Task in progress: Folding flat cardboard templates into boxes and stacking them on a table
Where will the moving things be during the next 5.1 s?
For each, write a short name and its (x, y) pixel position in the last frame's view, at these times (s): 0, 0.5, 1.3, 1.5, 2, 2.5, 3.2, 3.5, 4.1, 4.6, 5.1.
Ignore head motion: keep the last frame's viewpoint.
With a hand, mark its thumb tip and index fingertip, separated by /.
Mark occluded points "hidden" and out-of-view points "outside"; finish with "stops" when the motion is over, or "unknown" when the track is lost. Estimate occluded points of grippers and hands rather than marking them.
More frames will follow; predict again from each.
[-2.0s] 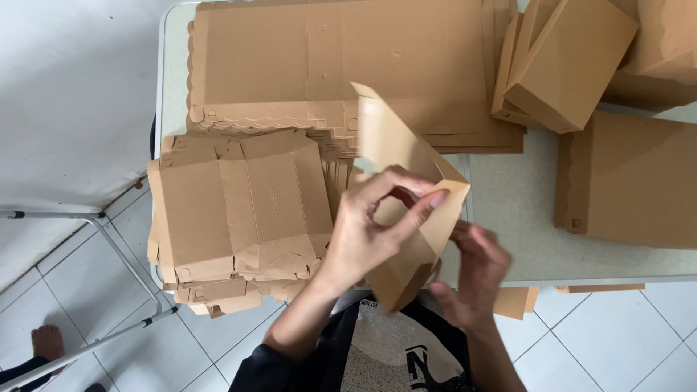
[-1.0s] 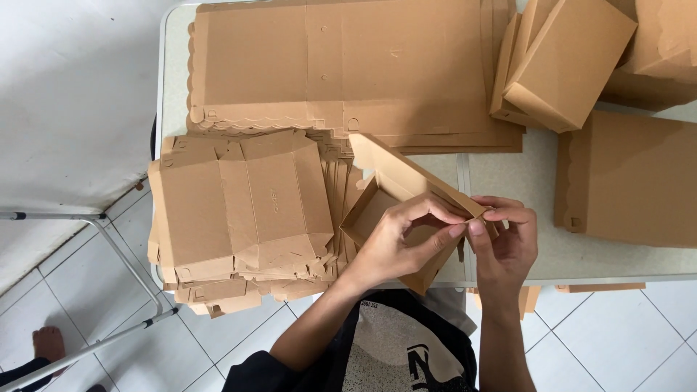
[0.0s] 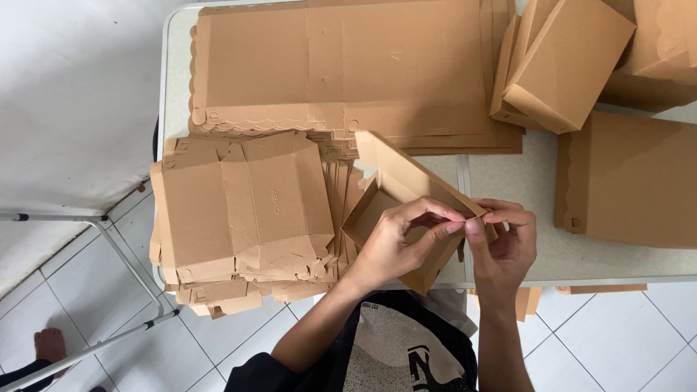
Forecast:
brown cardboard clamshell box: (414, 209) (412, 204) (411, 206) (412, 205) (408, 206) (413, 206) (407, 205) (407, 208) (457, 180) (448, 194) (431, 189)
left hand: (457, 226)/(462, 214) (445, 219)/(449, 211) (465, 234)/(466, 221) (465, 234)/(465, 220) (459, 234)/(460, 222) (465, 242)/(469, 232) (463, 244)/(452, 236) (475, 273)/(467, 259) (440, 260)/(430, 274) (430, 270)/(421, 272) (467, 284)/(465, 203)
right hand: (467, 219)/(488, 220) (478, 232)/(485, 234) (480, 223)/(485, 236) (477, 223)/(485, 238) (473, 230)/(476, 230) (473, 223)/(492, 212) (459, 234)/(475, 222) (478, 256)/(495, 247) (477, 241)/(510, 205) (497, 239)/(532, 225) (436, 273)/(476, 240)

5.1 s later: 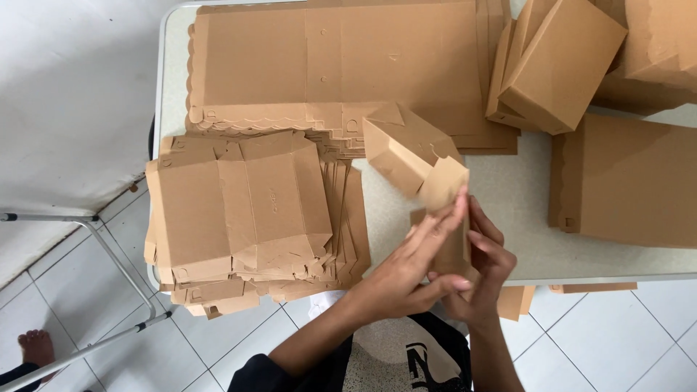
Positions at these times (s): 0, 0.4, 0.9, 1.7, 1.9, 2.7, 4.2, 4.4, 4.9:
brown cardboard clamshell box: (431, 187) (415, 154) (410, 166) (414, 157) (407, 158) (396, 153) (399, 156) stops
left hand: (467, 281)/(464, 202) (456, 268)/(459, 210) (419, 235)/(444, 202) (422, 242)/(413, 220) (422, 241)/(423, 232) (425, 242)/(425, 232) (434, 238)/(437, 229) (430, 234)/(426, 215) (431, 232)/(431, 216)
right hand: (436, 270)/(475, 238) (422, 271)/(460, 199) (442, 248)/(435, 243) (453, 232)/(452, 239) (449, 235)/(447, 239) (438, 232)/(445, 238) (444, 238)/(461, 216) (428, 250)/(448, 212) (436, 248)/(438, 219)

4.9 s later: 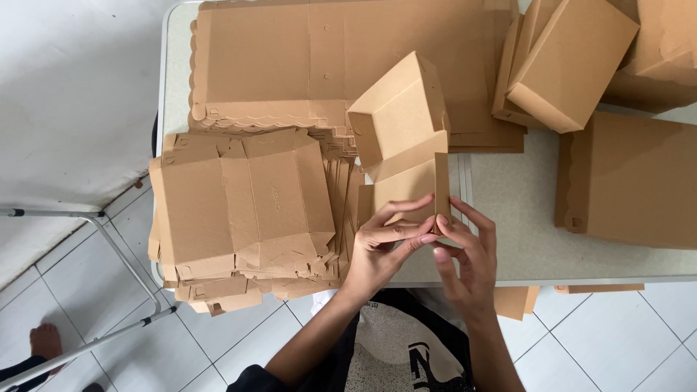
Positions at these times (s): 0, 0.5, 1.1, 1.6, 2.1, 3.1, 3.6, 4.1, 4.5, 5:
brown cardboard clamshell box: (404, 155) (398, 161) (429, 189) (448, 170) (417, 193) (399, 221) (388, 235) (403, 202) (403, 189) (412, 203)
left hand: (434, 233)/(435, 217) (440, 242)/(422, 205) (436, 282)/(442, 237) (447, 284)/(458, 262) (327, 200)/(326, 160) (336, 214)/(339, 194) (327, 205)/(323, 171) (326, 222)/(334, 194) (357, 211)/(338, 174) (361, 184)/(363, 171)
right hand: (439, 248)/(442, 220) (436, 254)/(434, 245) (466, 239)/(472, 208) (457, 226)/(474, 254) (486, 210)/(485, 190) (459, 226)/(470, 186) (436, 254)/(444, 206) (458, 222)/(456, 196) (455, 199)/(453, 184) (443, 176)/(442, 163)

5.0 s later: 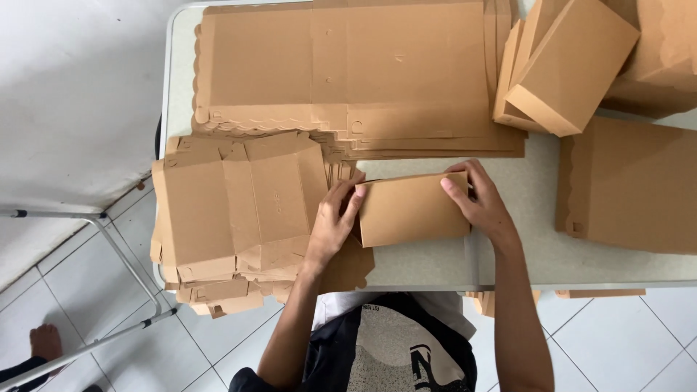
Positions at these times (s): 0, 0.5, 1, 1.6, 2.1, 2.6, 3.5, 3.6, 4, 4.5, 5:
brown cardboard clamshell box: (414, 209) (413, 218) (414, 222) (410, 222) (410, 226) (409, 228) (406, 226) (404, 227) (406, 225) (407, 223) (412, 228)
left hand: (363, 190)/(365, 177) (369, 202)/(370, 176) (367, 206)/(372, 186) (365, 198)/(362, 190) (373, 201)/(368, 190) (375, 210)/(374, 203) (368, 213)/(379, 203) (365, 213)/(378, 205) (362, 212)/(371, 203) (365, 220)/(358, 201) (387, 235)/(376, 202)
right hand: (445, 182)/(444, 169) (444, 196)/(451, 187) (459, 190)/(452, 193) (453, 187)/(447, 199) (458, 188)/(454, 202) (440, 195)/(439, 192) (447, 211)/(432, 206) (449, 213)/(429, 211) (442, 221)/(431, 210) (415, 234)/(434, 206) (422, 238)/(440, 209)

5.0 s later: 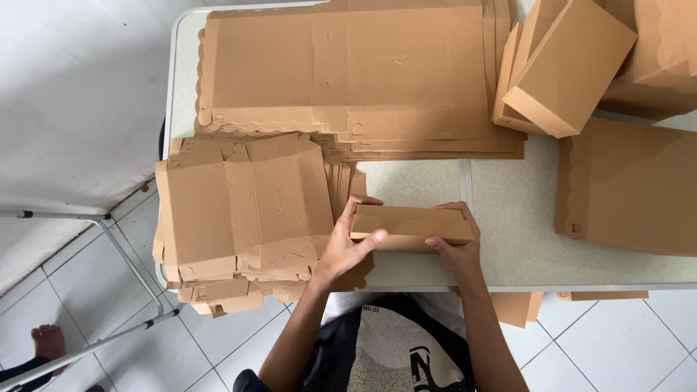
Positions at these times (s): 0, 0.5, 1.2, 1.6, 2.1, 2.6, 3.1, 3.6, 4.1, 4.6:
brown cardboard clamshell box: (413, 228) (415, 205) (425, 209) (467, 242) (413, 227) (394, 205) (390, 198) (393, 184) (397, 173) (440, 172)
left hand: (388, 233)/(378, 201) (411, 247)/(370, 211) (417, 257)/(409, 203) (437, 250)/(419, 204) (421, 268)/(379, 190) (365, 199)/(362, 181) (384, 216)/(360, 170) (323, 212)/(359, 201) (355, 212)/(374, 193) (384, 216)/(316, 170)
right hand: (423, 237)/(442, 209) (460, 234)/(463, 185) (425, 255)/(425, 212) (433, 266)/(422, 217) (447, 286)/(423, 200) (401, 254)/(402, 199) (404, 259)/(410, 198) (508, 214)/(456, 211) (414, 241)/(470, 198) (430, 244)/(453, 211)

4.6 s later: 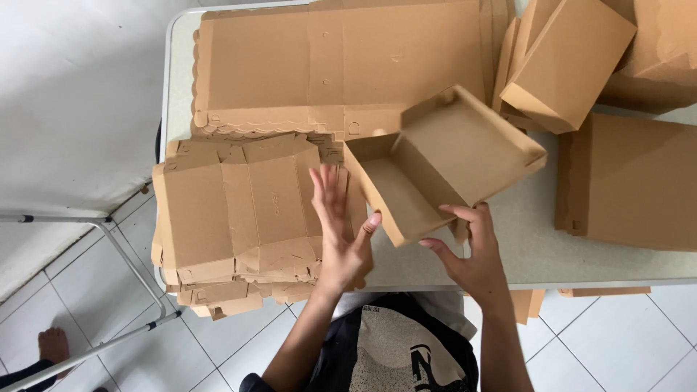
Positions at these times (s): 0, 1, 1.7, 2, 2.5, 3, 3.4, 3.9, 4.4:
brown cardboard clamshell box: (436, 169) (386, 217) (383, 213) (386, 215) (392, 213) (398, 208) (391, 219) (444, 222) (411, 216)
left hand: (379, 215)/(309, 170) (406, 246)/(397, 224) (390, 231)/(395, 227) (393, 235)/(395, 231) (394, 239)/(400, 236) (430, 259)/(427, 249) (433, 264)/(428, 247) (380, 259)/(392, 261) (353, 227)/(377, 217)
right hand: (427, 242)/(449, 208) (416, 231)/(420, 218) (435, 222)/(412, 222) (430, 225)/(411, 220) (440, 233)/(416, 230) (439, 254)/(451, 236) (424, 247)/(456, 227) (501, 245)/(454, 206) (517, 250)/(458, 199)

